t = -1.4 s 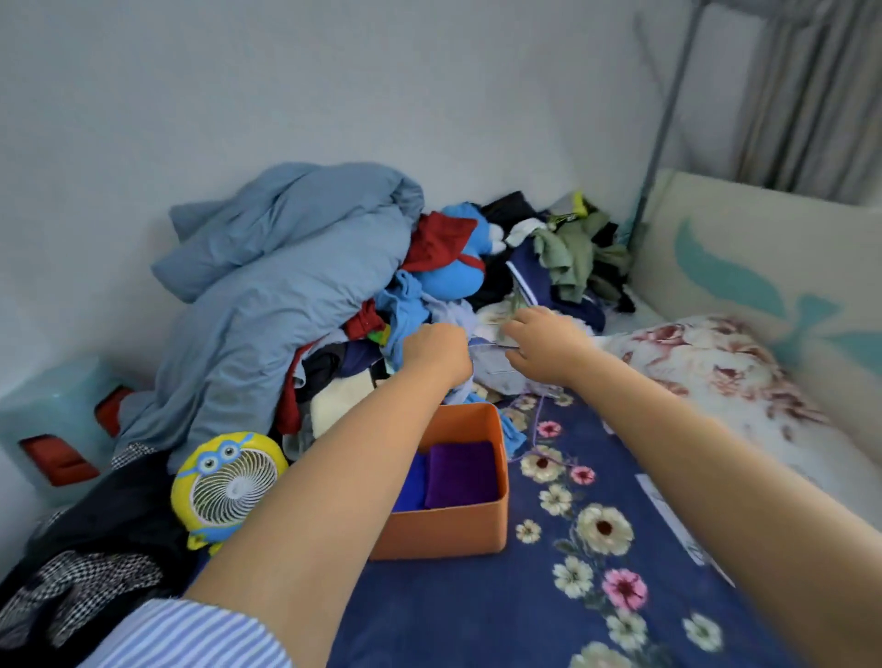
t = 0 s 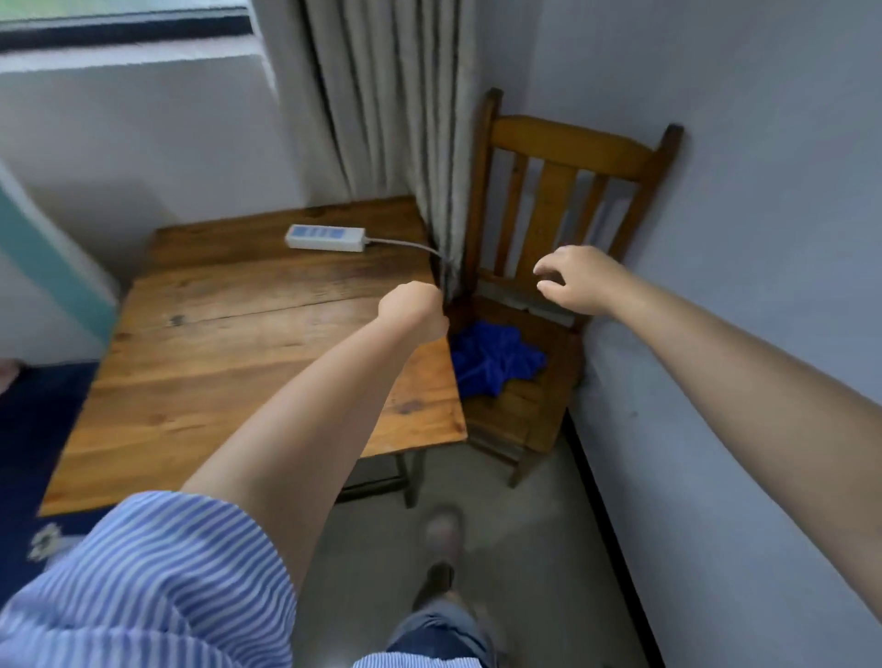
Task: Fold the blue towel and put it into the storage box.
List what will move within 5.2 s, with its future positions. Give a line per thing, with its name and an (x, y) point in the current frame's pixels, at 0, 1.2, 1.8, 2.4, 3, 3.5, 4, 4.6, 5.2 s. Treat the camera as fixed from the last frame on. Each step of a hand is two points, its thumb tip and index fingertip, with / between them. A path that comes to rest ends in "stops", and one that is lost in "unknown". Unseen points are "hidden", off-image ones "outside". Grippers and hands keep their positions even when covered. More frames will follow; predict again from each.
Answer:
blue towel: (493, 358) (490, 362) (505, 310) (501, 255) (142, 193) (193, 319) (222, 327) (233, 334) (194, 319)
left hand: (433, 316)/(428, 323) (436, 298)/(428, 285) (487, 307)/(469, 286) (455, 217)/(453, 222) (66, 196)/(77, 197) (134, 393)/(134, 392) (146, 323)/(145, 329) (141, 321)/(147, 330) (104, 298)/(110, 307)
right hand: (537, 280)/(531, 268) (498, 365)/(493, 369) (519, 271)/(516, 272) (524, 150)/(512, 161) (184, 146)/(169, 145) (259, 343)/(254, 347) (277, 353)/(296, 361) (254, 385)/(246, 387) (243, 311)/(233, 313)

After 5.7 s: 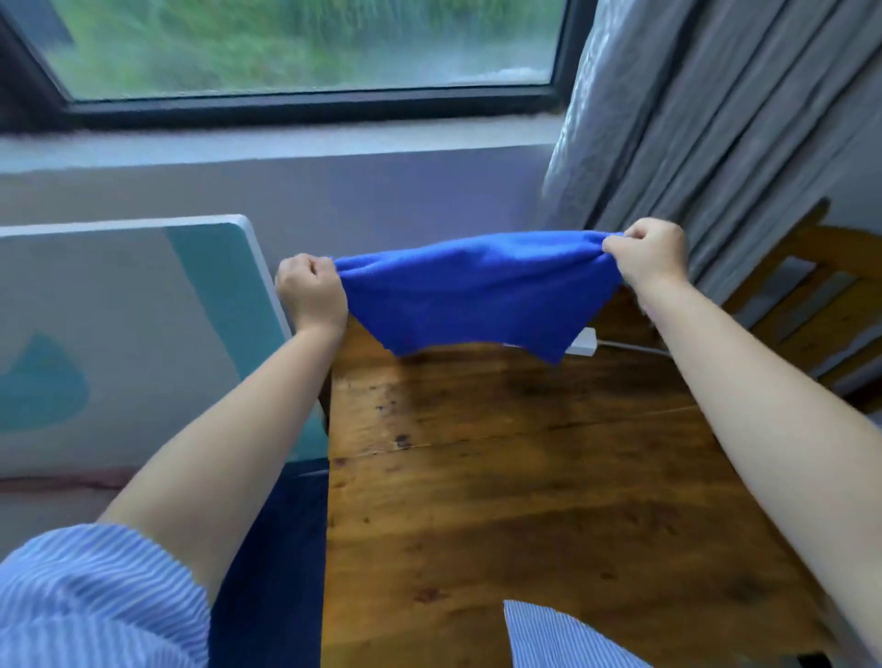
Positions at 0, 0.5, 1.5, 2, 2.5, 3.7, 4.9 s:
blue towel: (475, 289) (488, 471) (490, 496) (490, 488) (496, 491) (497, 491) (486, 431)
left hand: (311, 259)/(316, 271) (390, 545)/(382, 550) (390, 420)/(391, 424) (389, 406)/(390, 397) (406, 384)/(403, 388) (412, 391)/(412, 393) (372, 354)/(367, 352)
right hand: (609, 247)/(620, 258) (601, 546)/(608, 534) (546, 416)/(542, 418) (546, 391)/(545, 386) (565, 416)/(559, 422) (573, 404)/(570, 407) (580, 338)/(582, 335)

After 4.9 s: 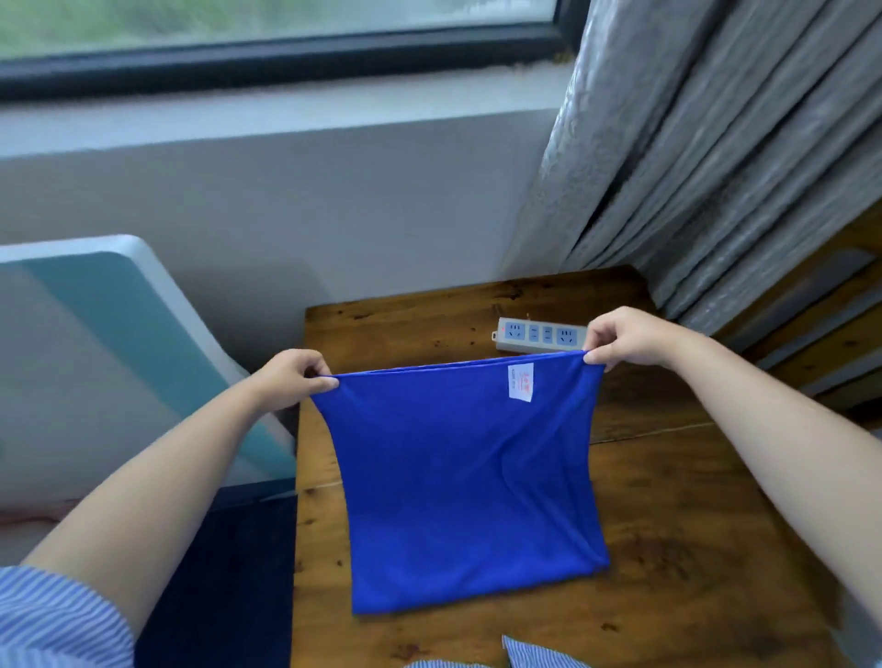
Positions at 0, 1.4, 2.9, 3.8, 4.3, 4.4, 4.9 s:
blue towel: (471, 482) (423, 426) outside (487, 588) (486, 581) (488, 579) (481, 568)
left hand: (333, 383)/(324, 386) (196, 272)/(225, 274) outside (352, 540)/(349, 548) (354, 538)/(356, 541) (357, 538)/(341, 522) (446, 641)/(421, 599)
right hand: (587, 361)/(590, 361) (637, 234)/(620, 229) outside (591, 494)/(582, 500) (581, 484)/(577, 482) (582, 486)/(584, 471) outside/(480, 631)

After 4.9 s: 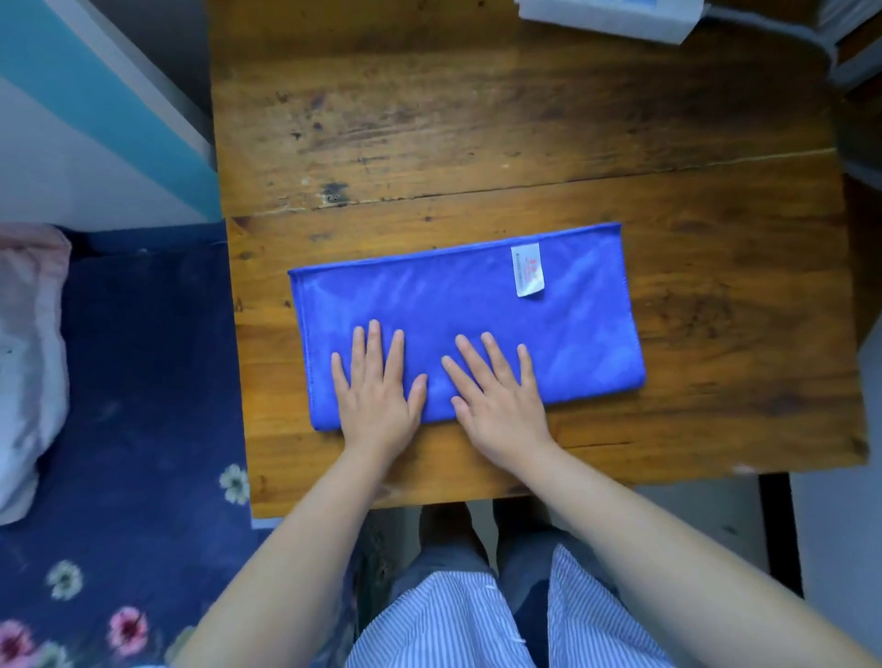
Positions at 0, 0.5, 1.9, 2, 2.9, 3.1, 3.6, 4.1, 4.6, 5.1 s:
blue towel: (466, 325) (464, 321) (598, 298) (561, 320) (496, 333) (498, 337) (487, 333) (481, 322) (476, 326) (372, 468)
left hand: (418, 387)/(393, 348) (397, 377)/(362, 335) (600, 169)/(641, 150) (544, 186)/(564, 185) (361, 310)/(376, 298) (374, 321)/(390, 307) (470, 335)/(461, 285) (515, 467)/(496, 422) (486, 453)/(488, 426) (337, 548)/(334, 513)
right hand: (464, 417)/(458, 380) (605, 375)/(631, 335) (761, 281)/(753, 258) (698, 319)/(684, 302) (482, 474)/(476, 450) (519, 439)/(504, 420) (525, 367)/(554, 309) (600, 401)/(564, 379) (582, 376)/(548, 362) (448, 467)/(415, 436)

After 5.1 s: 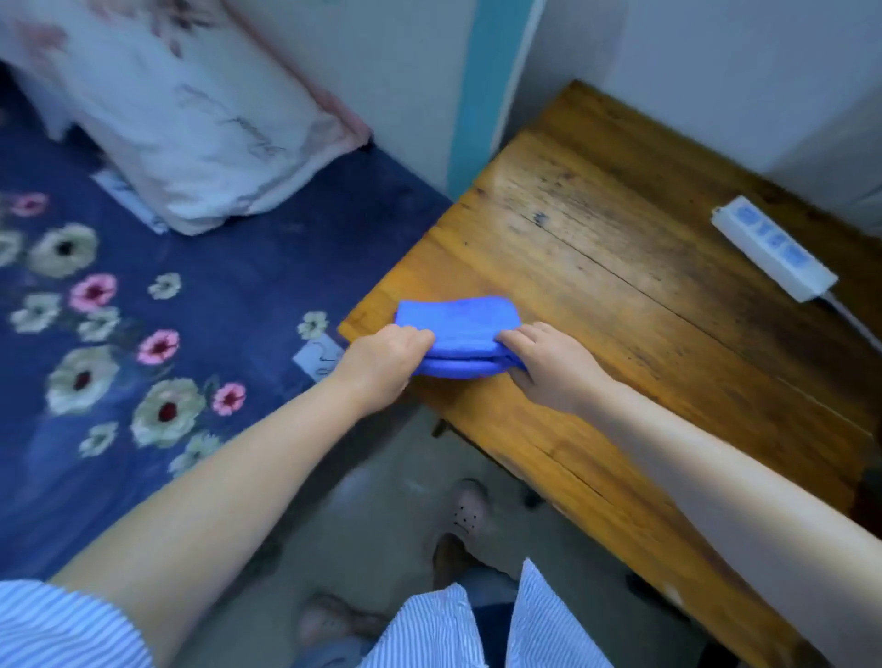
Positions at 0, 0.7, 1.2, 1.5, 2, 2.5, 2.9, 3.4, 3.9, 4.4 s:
blue towel: (459, 335) outside outside outside outside outside outside outside outside outside
left hand: (403, 355)/(414, 340) outside outside outside outside outside outside outside outside outside
right hand: (507, 363)/(498, 338) outside outside outside outside outside outside outside outside outside

